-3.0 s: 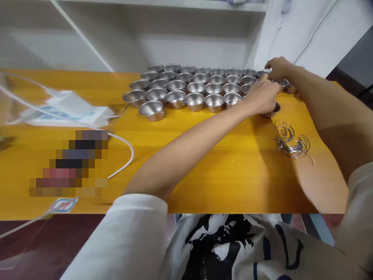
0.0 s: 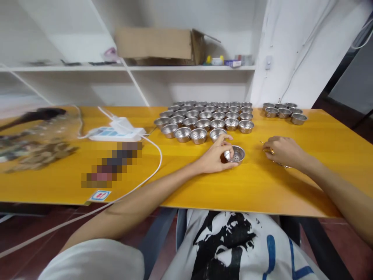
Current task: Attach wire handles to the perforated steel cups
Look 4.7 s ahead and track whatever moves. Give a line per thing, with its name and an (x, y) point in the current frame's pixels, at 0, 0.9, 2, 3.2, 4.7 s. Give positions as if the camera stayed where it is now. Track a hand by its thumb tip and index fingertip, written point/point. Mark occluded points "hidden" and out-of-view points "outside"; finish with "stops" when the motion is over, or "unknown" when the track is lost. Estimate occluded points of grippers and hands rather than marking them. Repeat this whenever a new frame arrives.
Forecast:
perforated steel cup: (234, 155) (238, 159) (241, 163) (242, 166) (239, 158)
curved wire handle: hidden (268, 150) (255, 150) (251, 153) (248, 152)
left hand: (238, 165)/(231, 159) (241, 172)/(244, 147) (239, 182)/(245, 146) (246, 183)/(244, 153) (240, 172)/(240, 149)
right hand: (269, 149)/(267, 150) (264, 139)/(255, 140) (252, 151)/(256, 154) (243, 151)/(255, 162) (253, 150)/(246, 148)

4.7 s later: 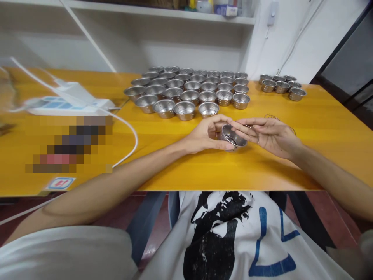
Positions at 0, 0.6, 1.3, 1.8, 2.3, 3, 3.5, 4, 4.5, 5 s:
curved wire handle: (245, 129) (245, 134) (254, 132) (254, 119) (253, 132) (252, 134) (251, 133) hidden hidden hidden
left hand: (235, 152)/(234, 126) (231, 139)/(239, 130) (230, 134)/(238, 136) (232, 136)/(241, 135) (233, 135)/(241, 137) (234, 136)/(241, 139) (234, 136)/(241, 138) (234, 133)/(238, 139) (234, 134)/(238, 140) (234, 136)/(238, 140)
right hand: (251, 127)/(243, 124) (246, 135)/(239, 125) (251, 128)/(243, 132) (255, 129)/(250, 139) (248, 134)/(246, 144) (248, 136)/(246, 145) (248, 136)/(245, 144) (245, 140)/(252, 152) (244, 142)/(245, 156) (243, 144)/(250, 155)

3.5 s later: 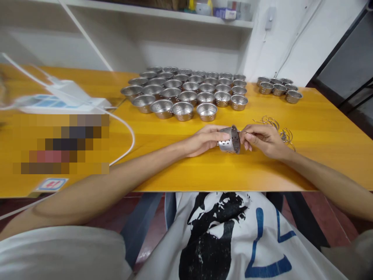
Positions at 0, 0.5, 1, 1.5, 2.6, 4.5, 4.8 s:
perforated steel cup: (229, 139) (231, 140) (230, 140) (231, 141) (231, 141) (251, 80) (251, 80)
right hand: (245, 137)/(242, 145) (242, 141)/(249, 153) (241, 143)/(242, 156) (240, 145)/(247, 156) (239, 139)/(240, 130) (256, 74)/(253, 75) (252, 79)/(248, 79)

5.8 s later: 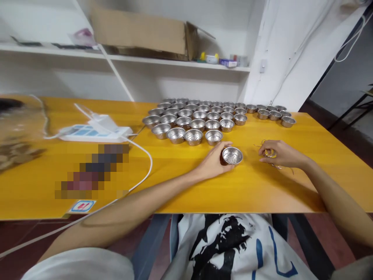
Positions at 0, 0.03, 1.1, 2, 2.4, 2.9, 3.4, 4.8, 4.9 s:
perforated steel cup: (231, 156) (232, 157) (239, 164) (235, 160) (236, 156) (238, 156) (237, 166) stops
curved wire handle: hidden hidden (263, 142) (253, 149) (254, 153) (271, 136) (256, 147) (247, 158) (247, 158)
left hand: (235, 166)/(233, 145) (235, 167)/(234, 146) (238, 176)/(240, 150) (239, 172)/(237, 148) (239, 169)/(235, 138) (238, 168)/(240, 142) (239, 176)/(241, 153) (235, 159)/(245, 159) (236, 161)/(246, 160)
right hand: (261, 158)/(262, 155) (262, 157)/(263, 154) (260, 141)/(260, 144) (252, 151)/(251, 149) (254, 150)/(253, 152) (264, 144)/(263, 146) (253, 155)/(252, 159) (249, 161)/(237, 158) (249, 160)/(238, 160)

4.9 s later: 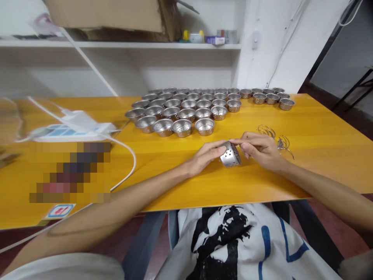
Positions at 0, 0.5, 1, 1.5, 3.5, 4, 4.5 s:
perforated steel cup: (230, 155) (231, 153) (231, 153) (231, 154) (250, 105) (248, 102) (246, 99)
perforated steel cup: (234, 105) (234, 105) (234, 105) (234, 105) (234, 105) (234, 105) (230, 125)
left hand: (227, 149)/(239, 147) (228, 148)/(238, 146) (229, 150)/(239, 148) (229, 147)/(240, 150) (228, 140)/(235, 140) (232, 152)/(233, 145) (222, 152)/(229, 135)
right hand: (242, 146)/(229, 148) (238, 150)/(249, 164) (236, 151)/(247, 164) (236, 150)/(245, 161) (250, 98)/(248, 99) unknown

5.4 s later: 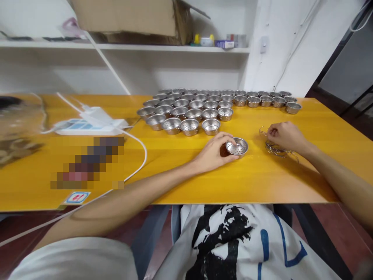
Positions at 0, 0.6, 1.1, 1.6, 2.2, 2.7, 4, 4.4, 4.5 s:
perforated steel cup: (240, 100) (240, 100) (240, 100) (239, 92) (232, 133) (228, 133) (177, 141) stops
perforated steel cup: (240, 93) (240, 93) (240, 93) (238, 85) (224, 121) (223, 122) stops
left hand: (239, 157)/(236, 146) (239, 161)/(236, 136) (242, 163)/(240, 137) (242, 164)/(240, 138) (237, 170)/(223, 133) (239, 166)/(233, 163) (238, 160)/(235, 140) (239, 166)/(241, 140) (239, 168)/(242, 140)
right hand: (271, 135)/(270, 136) (269, 128)/(267, 130) (238, 90)/(241, 88) (239, 85)/(241, 83) (232, 130)/(228, 130) (226, 130)/(221, 130) (275, 118)/(276, 119) (273, 131)/(276, 130) (274, 129)/(276, 128)

